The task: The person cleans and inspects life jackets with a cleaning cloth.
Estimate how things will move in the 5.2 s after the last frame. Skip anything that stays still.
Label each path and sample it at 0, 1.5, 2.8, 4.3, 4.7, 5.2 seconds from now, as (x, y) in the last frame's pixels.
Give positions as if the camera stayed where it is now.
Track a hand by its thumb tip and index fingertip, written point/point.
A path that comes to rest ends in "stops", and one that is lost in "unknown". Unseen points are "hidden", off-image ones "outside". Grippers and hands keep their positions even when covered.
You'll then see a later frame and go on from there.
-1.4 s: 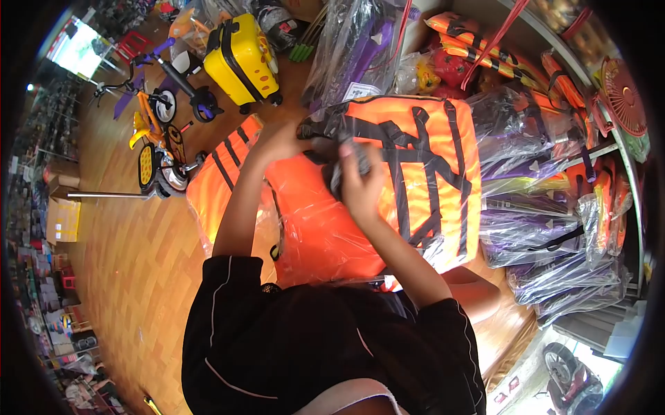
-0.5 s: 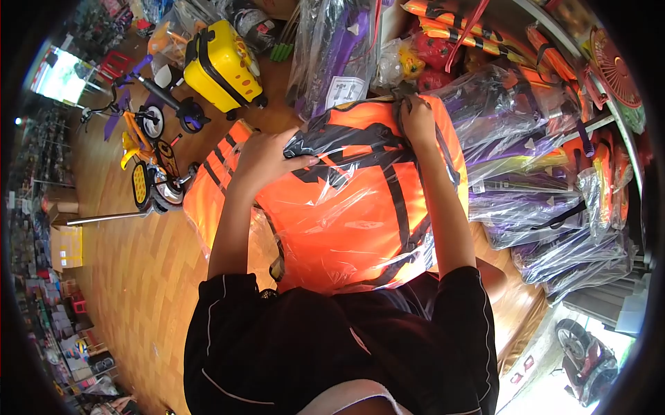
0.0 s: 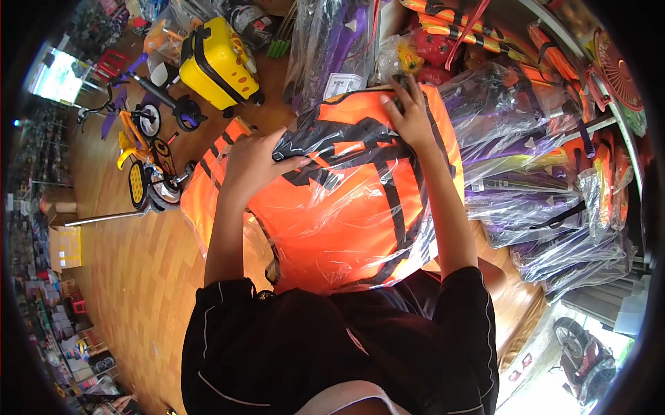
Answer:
orange life jacket in plastic wrap: (353, 192) (316, 180) (332, 183) (341, 177) (378, 154) (390, 158)
dark gray cleaning cloth: (401, 91) (404, 172) (466, 187) (399, 266) (428, 241) (413, 251)
left hand: (306, 163)/(285, 134) (235, 168)/(225, 157) (233, 167)/(226, 167) (241, 174)/(237, 180) (264, 107)/(252, 94) (321, 193)/(309, 178)
right hand: (386, 102)/(393, 85) (398, 188)/(399, 170) (489, 182)/(490, 170) (399, 235)/(396, 230) (452, 198)/(445, 190) (444, 217)/(435, 211)

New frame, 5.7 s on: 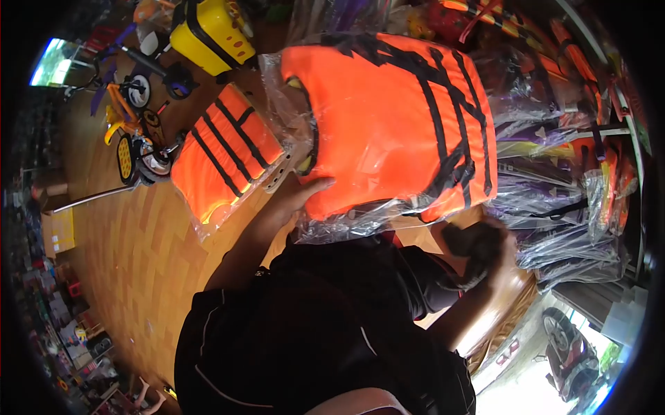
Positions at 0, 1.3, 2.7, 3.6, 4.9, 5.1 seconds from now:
orange life jacket in plastic wrap: (384, 130) (367, 115) (210, 153) (227, 151) stops
orange life jacket in plastic wrap: (499, 19) (499, 19) (499, 19) (499, 19) (499, 19) (531, 5)
dark gray cleaning cloth: (473, 247) (440, 220) (422, 217) (423, 219) hidden hidden
left hand: (331, 181)/(319, 153) (314, 165)/(325, 158) (167, 224)/(167, 222) (280, 103)/(276, 97) (518, 33)/(516, 13) (524, 28)/(535, 37)
right hand: (499, 231)/(486, 219) (462, 208)/(463, 199) (428, 201)/(427, 196) (432, 196)/(430, 193) (436, 184)/(432, 181) (436, 188)/(431, 185)

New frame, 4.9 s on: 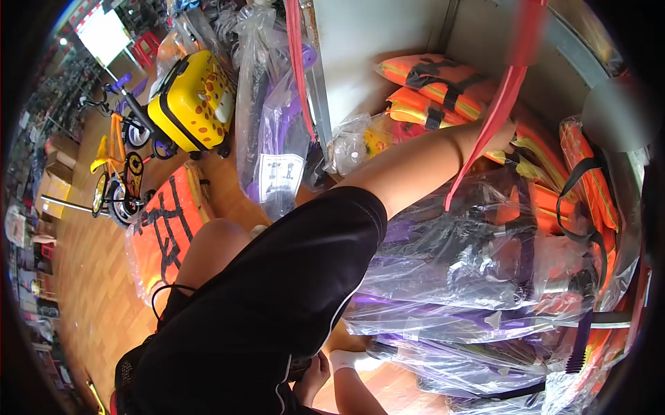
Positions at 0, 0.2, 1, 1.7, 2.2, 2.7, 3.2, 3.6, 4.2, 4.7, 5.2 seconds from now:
orange life jacket in plastic wrap: (462, 88) (468, 93) (452, 65) (456, 113) (456, 128) (450, 174) (446, 200) (429, 206) (377, 240) (248, 246) (194, 254)
dark gray cleaning cloth: hidden hidden hidden (298, 368) (301, 365) (309, 376) (303, 368) (301, 372) (299, 367) (319, 374) (347, 414)
left hand: (507, 155)/(511, 119) (516, 145)/(533, 159) (535, 113)/(532, 106) (330, 81)/(357, 119) (381, 158)/(389, 150) (366, 250)/(367, 204) (347, 297)/(350, 270) (316, 155)/(342, 173) (302, 274)/(318, 264) (172, 245)/(192, 235) (119, 217)/(128, 215)
right hand: (317, 354)/(316, 348) (317, 357)/(316, 351) (318, 359)/(318, 352) (321, 362)/(322, 356) (323, 359)/(325, 354) (332, 374)/(334, 368) (326, 364)/(328, 358) (324, 367)/(326, 361) (318, 359)/(319, 353) (335, 345)/(332, 341) outside/(366, 403)

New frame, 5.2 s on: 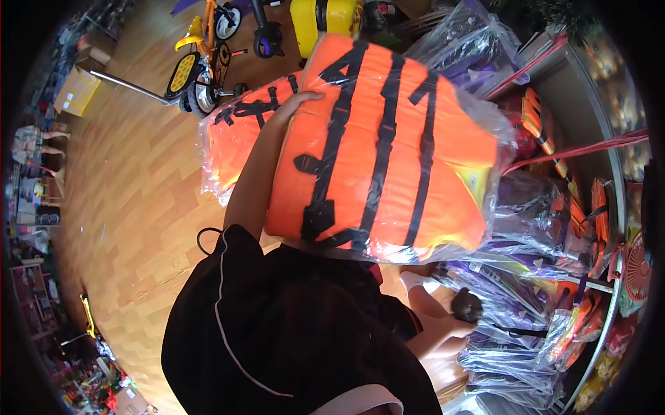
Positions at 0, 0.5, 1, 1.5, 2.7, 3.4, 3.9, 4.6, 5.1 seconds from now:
orange life jacket in plastic wrap: (387, 156) (411, 168) (417, 178) (411, 177) (420, 182) (424, 192) (423, 185) (417, 179) (425, 169)
dark gray cleaning cloth: (467, 306) (395, 175) (372, 185) (472, 243) (417, 146) (401, 190) (405, 163) (457, 132) (363, 116)
left hand: (321, 93)/(329, 96) (334, 136)/(340, 142) (324, 228)/(331, 204) (319, 224)/(329, 199) (336, 225)/(343, 202) (374, 161)/(369, 149) (372, 161)/(369, 148) (370, 167)/(365, 143) (379, 174)/(370, 146)
right hand: (481, 306)/(481, 295) (377, 207)/(389, 183) (343, 223)/(359, 198) (459, 244)/(463, 238) (410, 163)/(417, 147) (391, 215)/(396, 196) (402, 184)/(406, 167) (459, 130)/(460, 126) (369, 139)/(362, 115)

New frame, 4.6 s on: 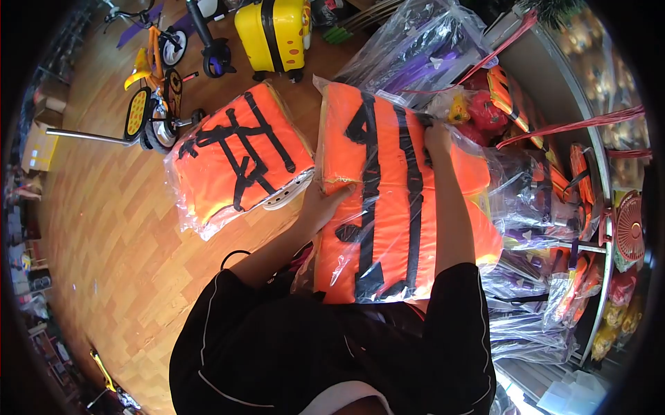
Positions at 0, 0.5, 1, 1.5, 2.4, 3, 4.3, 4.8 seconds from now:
dark gray cleaning cloth: (429, 127) (336, 141) (371, 94) (365, 220) (360, 299) (411, 232) (435, 193) (444, 199)
left hand: (350, 188)/(341, 163) (361, 195)/(346, 166) (363, 197)/(349, 166) (348, 194)/(341, 165) (357, 144)/(348, 124) (389, 241)/(399, 202) (379, 231)/(382, 192) (378, 232)/(383, 194)
right hand: (431, 125)/(432, 119) (346, 164)/(335, 141) (389, 109)/(384, 91) (388, 237)/(374, 219) (370, 316)/(362, 303) (404, 243)/(413, 225) (442, 202)/(446, 182) (447, 201)/(448, 190)

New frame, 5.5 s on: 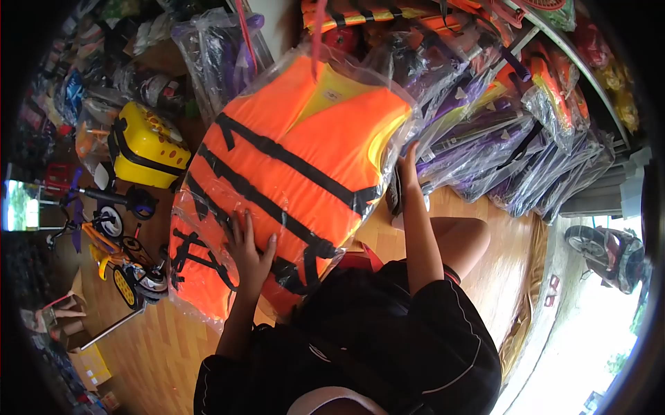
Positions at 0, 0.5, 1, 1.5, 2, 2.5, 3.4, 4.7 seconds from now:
orange life jacket in plastic wrap: (296, 171) (274, 193) (263, 202) (289, 181) (290, 194) (264, 198) (268, 199) (376, 196)
dark gray cleaning cloth: (396, 187) (378, 203) (362, 260) (340, 284) (467, 209) (299, 154) (269, 133) (465, 205)
left hand: (274, 237)/(249, 211) (226, 273)/(229, 269) (169, 271)/(168, 257) (290, 228)/(271, 194) (325, 225)/(315, 194) (335, 235)/(324, 206) (344, 235)/(335, 204) (369, 242)/(367, 209)
right hand: (416, 143)/(381, 145) (356, 162)/(349, 159) (345, 228)/(337, 222) (325, 267)/(323, 258) (480, 188)/(468, 186) (300, 169)/(291, 146) (275, 143)/(268, 128) (454, 178)/(446, 171)

